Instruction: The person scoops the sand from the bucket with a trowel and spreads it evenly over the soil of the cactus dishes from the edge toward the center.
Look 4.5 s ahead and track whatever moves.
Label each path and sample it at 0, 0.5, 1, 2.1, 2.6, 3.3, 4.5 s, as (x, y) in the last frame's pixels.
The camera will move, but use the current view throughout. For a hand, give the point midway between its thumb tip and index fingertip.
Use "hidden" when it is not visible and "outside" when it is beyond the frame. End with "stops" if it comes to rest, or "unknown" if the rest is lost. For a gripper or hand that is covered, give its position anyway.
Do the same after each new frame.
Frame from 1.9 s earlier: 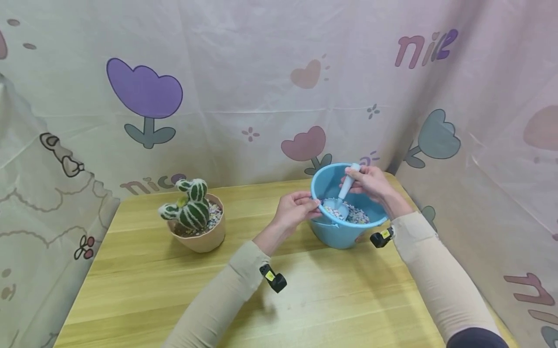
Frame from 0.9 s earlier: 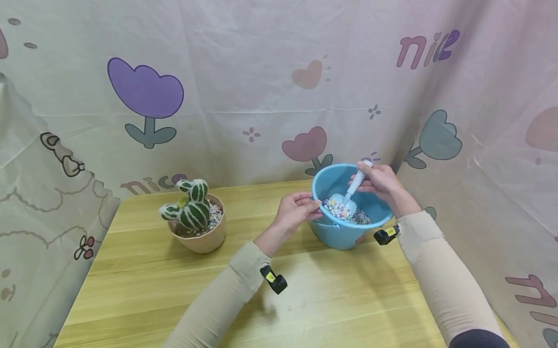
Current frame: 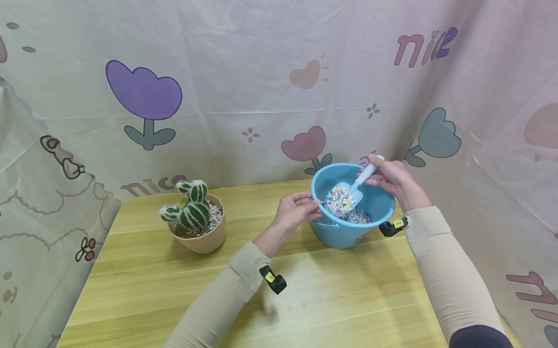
light blue plastic trowel: (353, 188) (350, 183) (347, 181) (316, 180) (294, 181) (270, 183) (248, 188)
left hand: (313, 200) (314, 200) (309, 200) (260, 187) (223, 174) (176, 183) (162, 221)
right hand: (365, 159) (365, 153) (362, 151) (329, 149) (309, 150) (284, 153) (263, 160)

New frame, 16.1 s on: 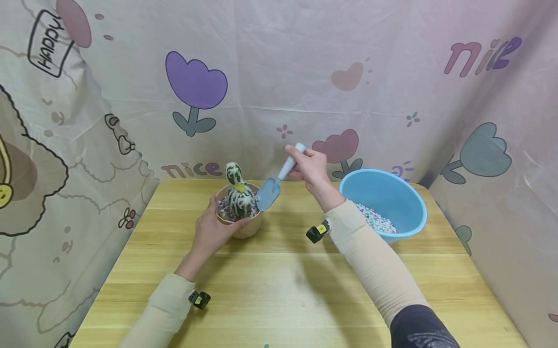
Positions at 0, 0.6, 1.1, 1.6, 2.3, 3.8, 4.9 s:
light blue plastic trowel: (278, 180) (276, 179) (276, 179) (280, 178) (288, 173) (330, 165) (381, 164)
right hand: (281, 149) (279, 148) (279, 148) (287, 147) (299, 142) (346, 133) (408, 134)

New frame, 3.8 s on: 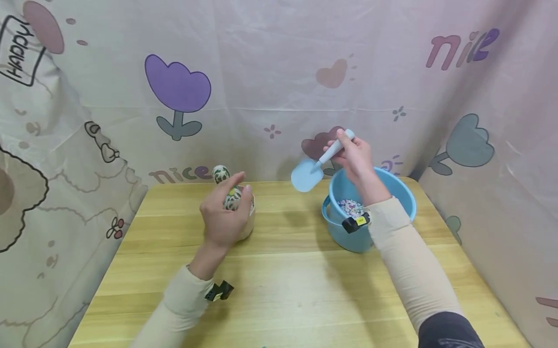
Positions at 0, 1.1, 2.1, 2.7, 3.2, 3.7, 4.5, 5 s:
light blue plastic trowel: (318, 163) (368, 160) (366, 181) (360, 190) (358, 193) (359, 196) (361, 202) (363, 202)
left hand: (239, 181) (311, 194) (330, 197) stops
right hand: (333, 131) (393, 130) (369, 157) (362, 167) (357, 171) (359, 173) stops

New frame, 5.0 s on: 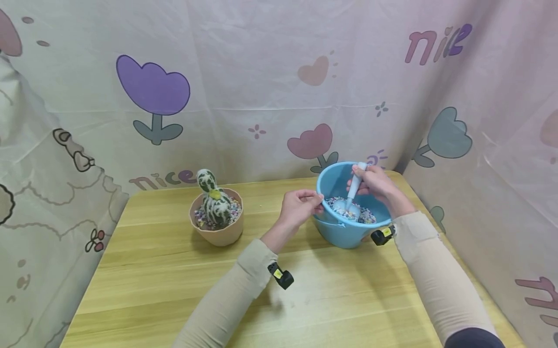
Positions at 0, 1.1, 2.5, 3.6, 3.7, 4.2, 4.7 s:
light blue plastic trowel: (350, 198) (359, 190) (356, 180) (318, 169) (313, 169) (289, 172) (276, 174)
left hand: (318, 197) (318, 198) (314, 195) (263, 161) (256, 160) (219, 167) (186, 179)
right hand: (348, 171) (366, 160) (370, 151) (333, 141) (330, 140) (308, 143) (293, 147)

